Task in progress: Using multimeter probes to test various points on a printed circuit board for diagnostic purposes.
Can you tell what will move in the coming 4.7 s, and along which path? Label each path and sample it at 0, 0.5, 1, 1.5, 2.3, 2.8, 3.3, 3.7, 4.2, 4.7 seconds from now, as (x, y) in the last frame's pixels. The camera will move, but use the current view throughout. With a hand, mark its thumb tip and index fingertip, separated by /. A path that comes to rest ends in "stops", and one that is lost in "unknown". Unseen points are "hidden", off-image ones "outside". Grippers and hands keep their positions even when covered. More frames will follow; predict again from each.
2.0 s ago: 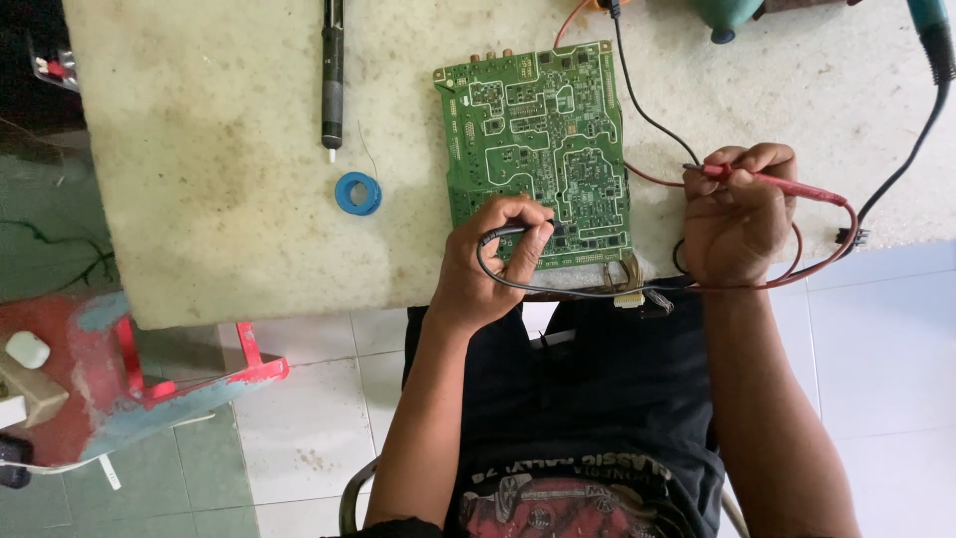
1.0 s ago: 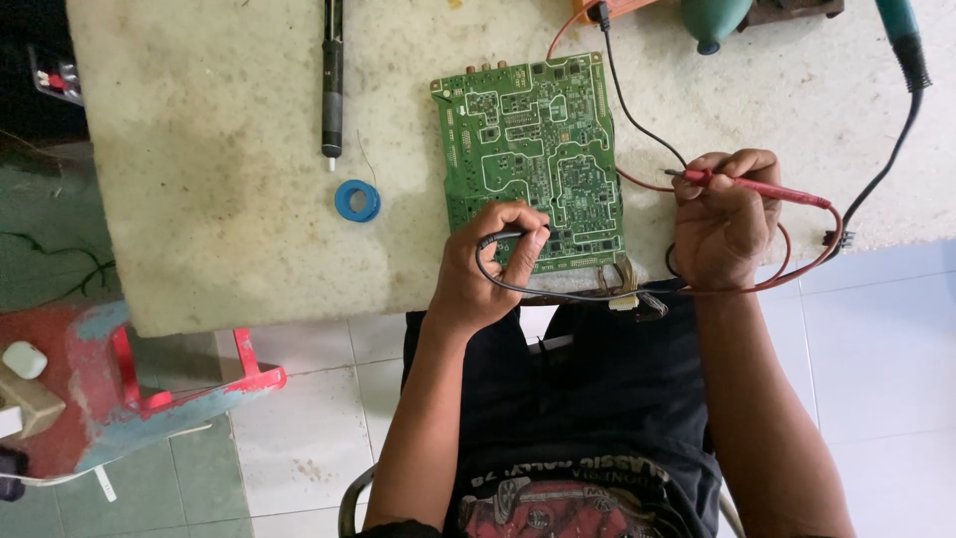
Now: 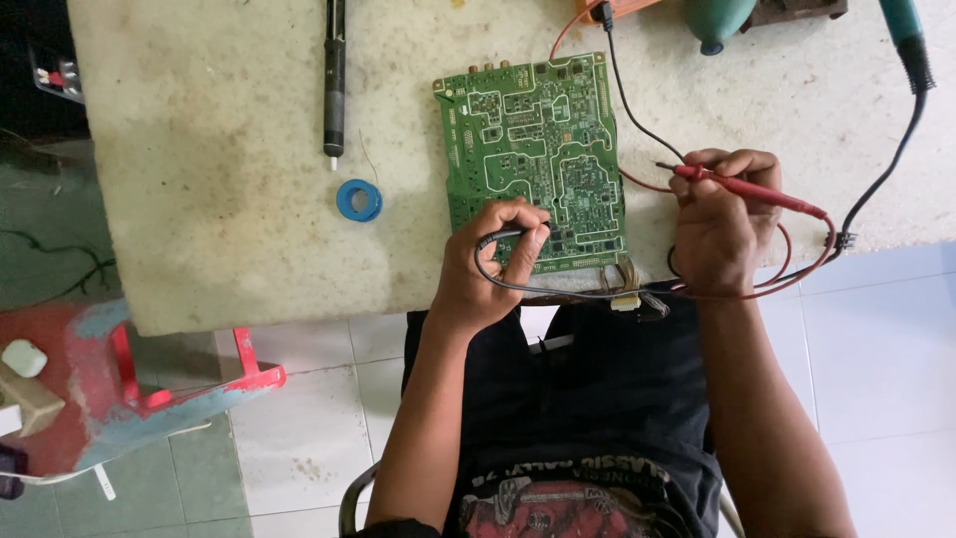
red multimeter probe: (744, 190) (672, 259) (656, 259) stops
black multimeter probe: (512, 232) (536, 238) stops
left hand: (540, 235)/(535, 229) (570, 233)/(561, 234) stops
right hand: (699, 190)/(727, 176) (616, 240)/(638, 241) (606, 242)/(623, 237) stops

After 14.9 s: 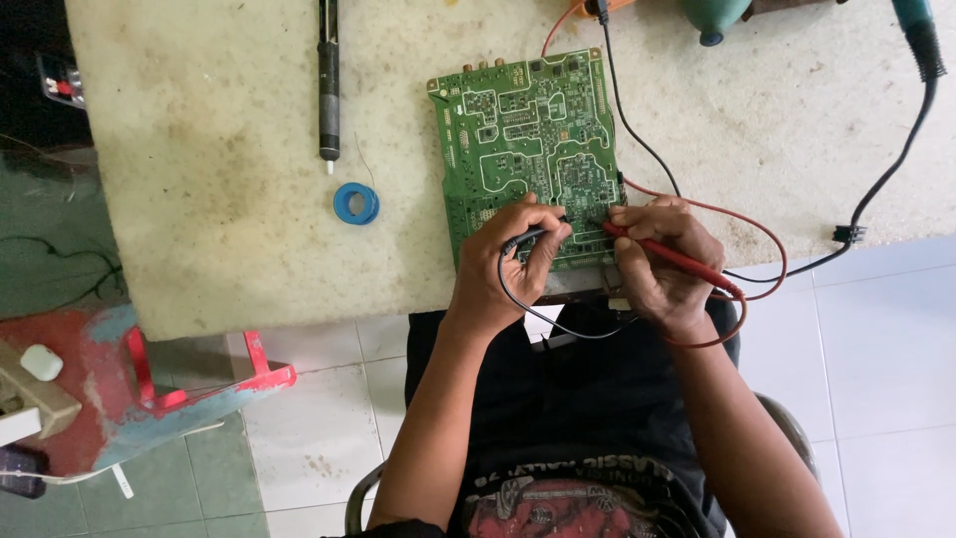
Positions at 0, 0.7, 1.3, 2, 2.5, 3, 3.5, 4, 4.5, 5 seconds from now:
red multimeter probe: (671, 256) (670, 258) (671, 253) (704, 128) (664, 136) (695, 120) (710, 116) (724, 117) (684, 169) (679, 166)
black multimeter probe: (532, 233) (530, 235) (534, 233) (487, 145) (493, 129) (470, 124) (475, 126) (476, 126) (549, 142) (547, 144)
left hand: (568, 228)/(562, 229) (571, 231)/(557, 233) (572, 226)/(561, 228) (527, 133)/(514, 139) (526, 122)/(517, 120) (499, 112)/(496, 110) (502, 115)/(496, 111) (505, 111)/(499, 109) (579, 132)/(570, 124) (577, 134)/(571, 129)
right hand: (614, 236)/(627, 233) (613, 240)/(628, 238) (614, 234)/(627, 234) (654, 116)/(672, 113) (606, 120)/(623, 118) (648, 104)/(670, 99) (667, 100)/(685, 92) (688, 101)/(705, 93) (633, 141)/(655, 141) (630, 137)/(647, 142)

